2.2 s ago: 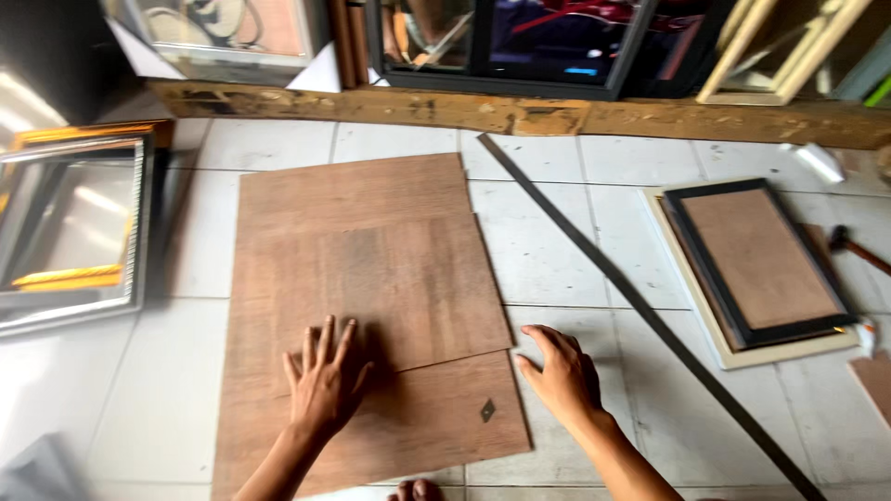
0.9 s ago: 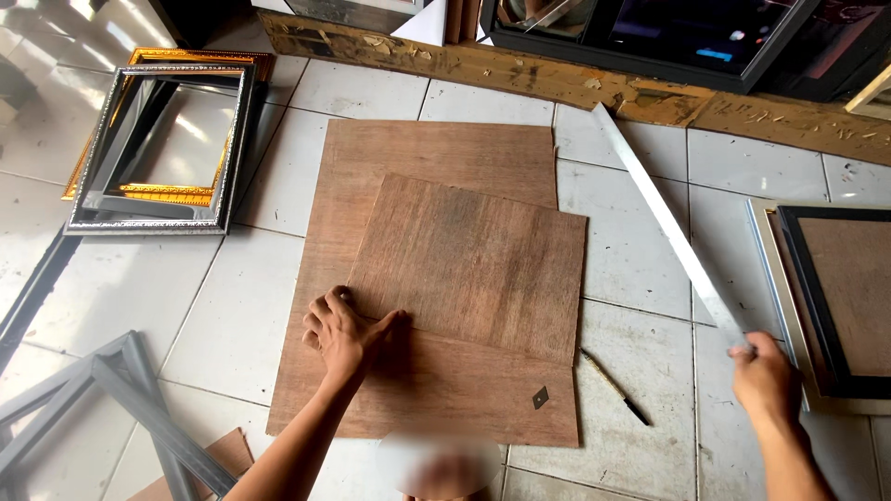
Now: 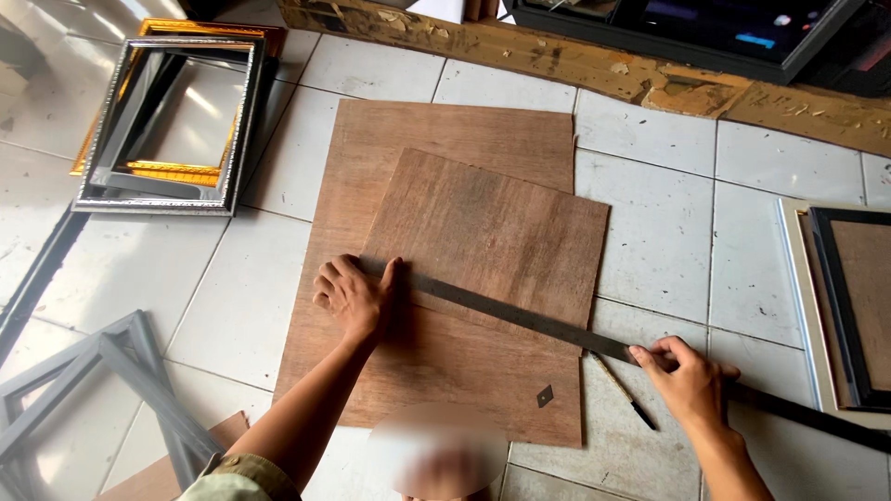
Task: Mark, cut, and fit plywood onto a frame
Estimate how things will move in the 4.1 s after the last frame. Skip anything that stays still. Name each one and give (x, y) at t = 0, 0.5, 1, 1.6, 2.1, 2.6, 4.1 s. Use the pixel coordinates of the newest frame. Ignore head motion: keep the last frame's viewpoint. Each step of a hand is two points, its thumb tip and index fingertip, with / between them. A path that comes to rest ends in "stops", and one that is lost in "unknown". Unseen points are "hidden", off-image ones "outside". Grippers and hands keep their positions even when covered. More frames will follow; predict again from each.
long steel ruler: (613, 348) (645, 352) (628, 355) (613, 348) (615, 350) (614, 347) (631, 374)
pen with black cap: (622, 391) (603, 363) (608, 337) (534, 250) (543, 297) (510, 288) (646, 375)
left hand: (398, 261)/(352, 268) (399, 265)/(353, 271) (389, 268)/(361, 278) (385, 267)/(356, 276) (381, 270)/(358, 276) (381, 269)/(357, 275) (418, 301)/(409, 275)
right hand: (632, 351)/(651, 364) (605, 389)/(611, 368) (590, 317)/(592, 326) (505, 245)/(506, 264) (505, 254)/(490, 278) (469, 275)/(477, 294) (625, 372)/(625, 364)

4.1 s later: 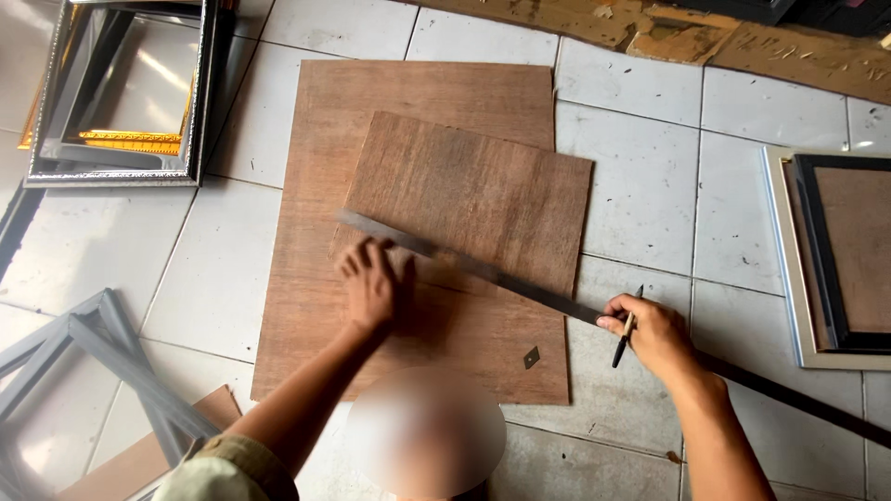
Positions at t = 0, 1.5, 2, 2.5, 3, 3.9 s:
long steel ruler: (613, 324) (603, 294) stops
small plywood sheet: (466, 212) (433, 296) stops
pen with black cap: (628, 327) (600, 264) (504, 214) (496, 214) (493, 212) (549, 212)
left hand: (397, 264)/(386, 238) (385, 189)/(340, 195) stops
right hand: (606, 325)/(607, 316) (595, 239)/(571, 236) (469, 194)/(469, 219) (467, 196)/(472, 219) (464, 195)/(471, 219) (533, 169)/(517, 161)

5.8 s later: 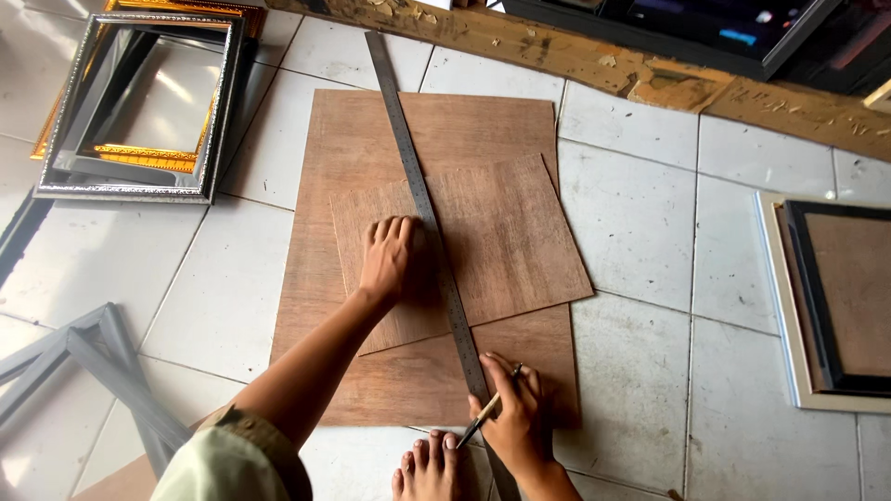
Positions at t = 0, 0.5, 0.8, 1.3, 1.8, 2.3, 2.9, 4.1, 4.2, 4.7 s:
long steel ruler: (448, 285) (458, 270) (461, 268) (462, 269) (463, 272) (465, 273) (463, 275) (459, 273) (460, 270) (463, 277)
pen with black cap: (489, 406) (493, 405) (492, 400) (496, 402) (495, 399) (495, 399) (494, 400) (508, 391) (532, 361) (528, 297)
left hand: (395, 254)/(412, 218) (452, 255)/(433, 210) (452, 253)/(432, 207) (450, 241)/(437, 200) (451, 245)/(442, 197) (453, 245)/(441, 197) (453, 247)/(441, 198) (460, 263)/(438, 196) (460, 277)/(439, 207) (463, 283)/(439, 205)
right hand: (477, 398)/(482, 360) (492, 393)/(485, 362) (486, 396)/(486, 360) (489, 401)/(490, 363) (490, 402)/(488, 366) (487, 395)/(488, 359) (488, 399)/(488, 364) (505, 371)/(503, 348) (525, 351)/(531, 341) (550, 394)/(543, 375)

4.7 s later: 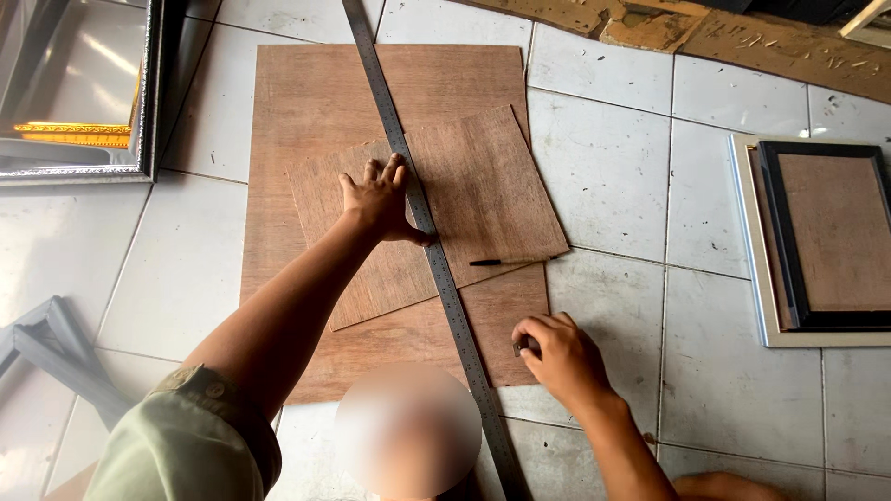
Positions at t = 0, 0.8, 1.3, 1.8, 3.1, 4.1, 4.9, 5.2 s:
long steel ruler: (433, 244) (432, 246) (423, 223) stops
small diamond-shaped cutter blade: (523, 342) (446, 214) (408, 132) (408, 133) (406, 139) (399, 135) (419, 200) (430, 237)
right hand: (526, 355)/(518, 336) (446, 203)/(449, 199) (413, 133)/(411, 126) (409, 138)/(418, 137) (408, 146)/(418, 160) (396, 127)/(416, 135) (414, 196)/(436, 198) (429, 239)/(449, 242)

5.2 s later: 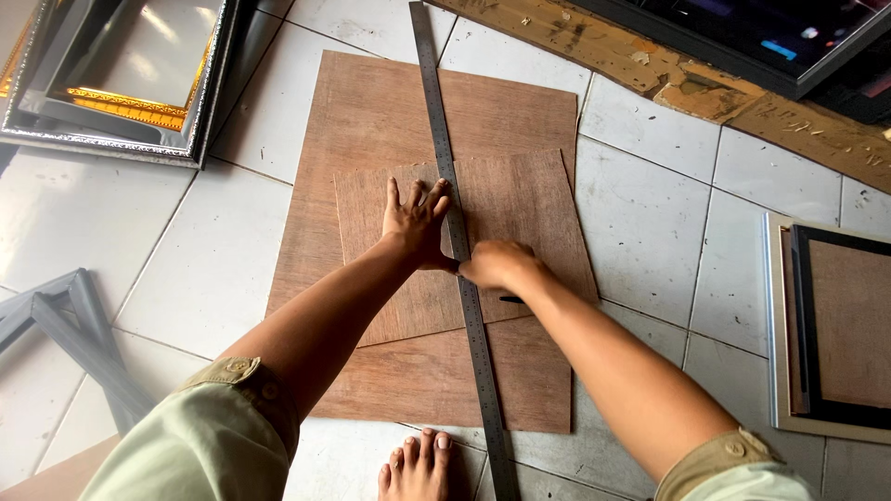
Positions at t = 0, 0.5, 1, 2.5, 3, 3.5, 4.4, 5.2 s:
long steel ruler: (462, 257) (466, 276) (468, 282) (456, 244) (459, 246) (466, 258) (465, 302) (546, 306)
small plywood sheet: (464, 246) (464, 246) (464, 246) (464, 246) (464, 246) (464, 246) (464, 246) (446, 258)
small diamond-shaped cutter blade: (465, 270) (483, 340) (492, 330) (452, 162) (451, 180) (468, 248) hidden hidden
left hand: (463, 277)/(445, 202) (465, 280)/(448, 201) (467, 281)/(448, 201) (462, 277)/(442, 204) (463, 276)/(444, 203) (468, 277)/(446, 205) (420, 301)/(409, 255) (407, 316)/(398, 267)
right hand: (465, 273)/(482, 277) (487, 344)/(497, 356) (495, 338)/(506, 347) (455, 163)/(456, 177) (459, 180)/(462, 191) (472, 254)/(474, 268) (444, 301)/(449, 298) (513, 303)/(511, 293)

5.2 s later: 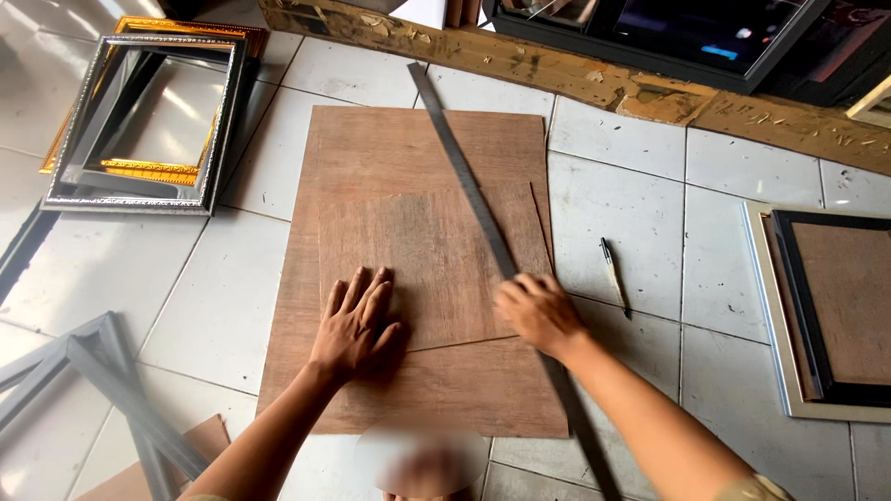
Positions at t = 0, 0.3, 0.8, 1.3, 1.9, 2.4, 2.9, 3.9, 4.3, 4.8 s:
long steel ruler: (523, 303) (608, 295) (646, 306) stops
small plywood sheet: (432, 271) (425, 281) (421, 287) (481, 248) (441, 119) (421, 190) (459, 263) (533, 277) (533, 269) (684, 278)
plywood offcut: hidden hidden hidden hidden (693, 169) (605, 284) (476, 363) stops
pale picture frame with gold inner trim: (72, 438) (72, 438) (72, 438) (72, 438) (72, 438) (72, 438) (72, 438) (66, 429) (89, 357) (466, 278)
left hand: (400, 328)/(388, 283) (377, 339)/(371, 289) (358, 303)/(305, 295) (386, 274)/(371, 258) (431, 178)/(420, 188) (387, 206)/(377, 202) (421, 271)/(420, 265) (140, 368)/(39, 422) (53, 257)/(78, 268) (334, 241)/(381, 256)
right hand: (503, 310)/(500, 301) (586, 309)/(598, 306) (518, 320)/(553, 296) (572, 307)/(619, 297) (611, 231)/(614, 242) (579, 285)/(597, 292) (560, 314)/(542, 314) (541, 355)/(538, 349) (549, 354)/(542, 337) (751, 367)/(713, 345)

